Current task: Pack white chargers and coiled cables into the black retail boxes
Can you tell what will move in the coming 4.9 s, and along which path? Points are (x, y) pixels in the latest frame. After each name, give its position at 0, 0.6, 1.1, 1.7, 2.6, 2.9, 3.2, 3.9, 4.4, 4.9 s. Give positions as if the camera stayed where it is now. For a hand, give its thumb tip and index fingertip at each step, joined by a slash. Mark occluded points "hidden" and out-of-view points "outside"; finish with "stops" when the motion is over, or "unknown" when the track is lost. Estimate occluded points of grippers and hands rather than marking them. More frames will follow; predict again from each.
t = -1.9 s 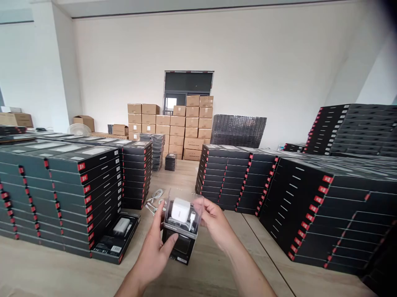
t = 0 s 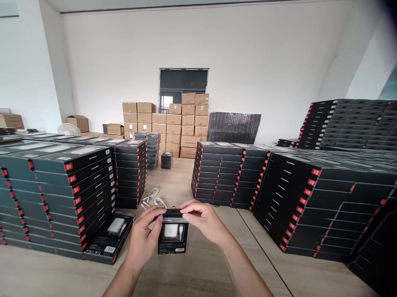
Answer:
black retail box: (173, 233) (169, 231) (118, 228) (122, 227) (110, 229) stops
clear tray with white charger and cable: (173, 231) (169, 222) hidden hidden hidden hidden hidden hidden hidden hidden
black retail box: hidden hidden hidden hidden outside outside (176, 248) (172, 244) (181, 266) (179, 252)
left hand: (161, 218)/(167, 211) (172, 232)/(163, 201) (123, 225)/(133, 207) (100, 260)/(128, 241) unknown
right hand: (182, 215)/(180, 214) (180, 208)/(178, 203) (171, 231)/(163, 227) (175, 234)/(164, 231) outside outside/(383, 271) (181, 263)/(179, 242) (190, 249)/(183, 230) (195, 265)/(187, 252) (189, 248)/(184, 247)

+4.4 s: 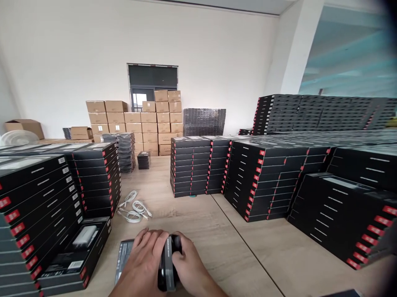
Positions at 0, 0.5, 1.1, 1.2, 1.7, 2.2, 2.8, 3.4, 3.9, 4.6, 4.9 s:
black retail box: (155, 262) (154, 249) (180, 281) (172, 269) stops
clear tray with white charger: hidden hidden (199, 230) (191, 232) (166, 272) stops
coiled white cable: (132, 217) (132, 217) (132, 217) (132, 217) (132, 217) (131, 215) (139, 229) (140, 225) (139, 223) (146, 219) (150, 228)
left hand: (159, 272)/(172, 235) (150, 255)/(157, 222) (169, 286)/(170, 246) (160, 256)/(160, 235) (151, 237)/(156, 234) (147, 235)/(151, 234) (144, 222)/(147, 224) (146, 230)/(152, 218) (143, 225)/(146, 227) (147, 224)/(150, 224) (150, 229)/(154, 230)
right hand: (175, 255)/(166, 246) (168, 241)/(164, 241) (210, 208)/(211, 211) (202, 211)/(201, 215) (170, 235)/(169, 236) (132, 216)/(135, 215) (145, 210)/(143, 207) (149, 200)/(150, 206) (149, 205)/(147, 199) (154, 197)/(155, 205) (150, 200)/(153, 210)

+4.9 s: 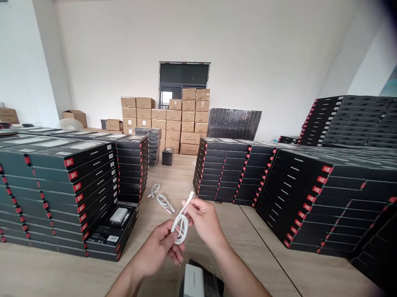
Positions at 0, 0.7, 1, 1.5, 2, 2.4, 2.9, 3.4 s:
coiled white cable: (180, 228) (175, 217) (174, 216) (178, 220) stops
left hand: (181, 228)/(182, 231) (177, 224)/(178, 222) (174, 219)/(175, 220) (177, 231)/(178, 229) (183, 234)/(187, 239) (178, 226)/(187, 229) (185, 238)/(188, 236) (184, 233)/(189, 234)
right hand: (182, 199)/(183, 210) (191, 193)/(187, 198) (184, 198)/(182, 207) (186, 199)/(182, 204) (181, 202)/(182, 209) (188, 195)/(189, 203) (181, 201)/(183, 207) (192, 192)/(192, 200)

